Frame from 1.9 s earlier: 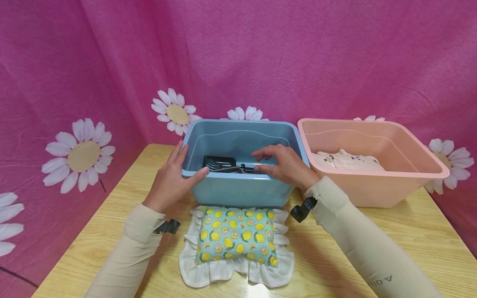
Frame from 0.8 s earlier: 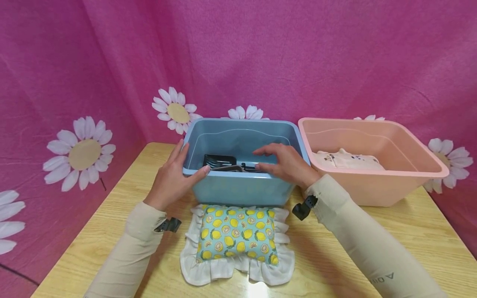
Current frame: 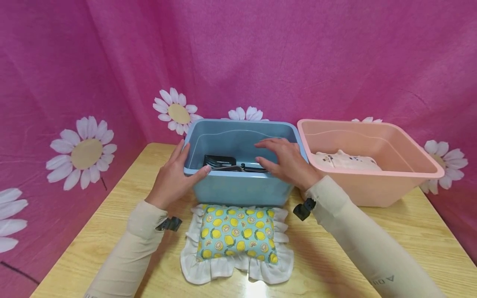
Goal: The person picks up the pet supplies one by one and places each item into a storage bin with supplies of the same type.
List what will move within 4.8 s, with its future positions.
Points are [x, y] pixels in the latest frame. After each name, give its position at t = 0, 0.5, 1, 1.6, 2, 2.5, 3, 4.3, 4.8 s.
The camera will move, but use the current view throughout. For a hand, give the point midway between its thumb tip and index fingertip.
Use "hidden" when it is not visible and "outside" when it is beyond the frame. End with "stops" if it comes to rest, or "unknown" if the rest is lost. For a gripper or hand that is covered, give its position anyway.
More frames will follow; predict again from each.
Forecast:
right hand: [258, 154] [257, 159] [256, 169] [251, 184] [245, 198] [237, 214] [233, 224] [230, 231] [231, 232]

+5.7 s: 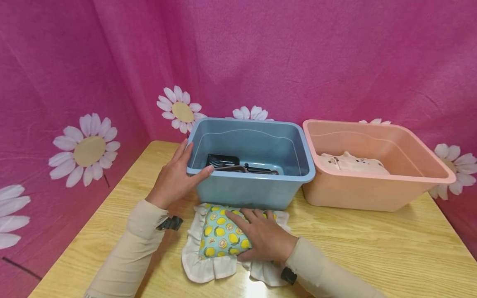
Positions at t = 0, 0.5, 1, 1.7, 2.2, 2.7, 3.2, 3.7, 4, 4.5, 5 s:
lemon-print pillow with white ruffle: [239, 235] [242, 235] [248, 233] [262, 234] [283, 232] [300, 233] [316, 231] [334, 227] [344, 226] [363, 222] [377, 207]
right hand: [235, 231] [238, 228] [242, 225] [257, 225] [276, 226] [292, 226] [307, 225] [325, 223] [333, 222] [352, 217] [365, 203]

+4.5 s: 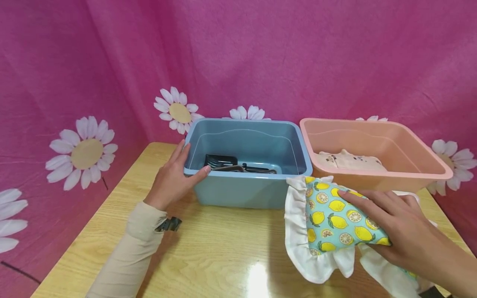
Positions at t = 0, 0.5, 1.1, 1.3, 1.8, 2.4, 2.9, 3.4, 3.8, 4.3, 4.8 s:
lemon-print pillow with white ruffle: [358, 219] [371, 204] [374, 183] [374, 177] [374, 163] [371, 153] [368, 146] [362, 145] [356, 147] [351, 150] [347, 151]
right hand: [348, 215] [361, 201] [365, 180] [364, 174] [361, 164] [362, 151] [362, 142] [356, 141] [347, 143] [344, 146] [342, 148]

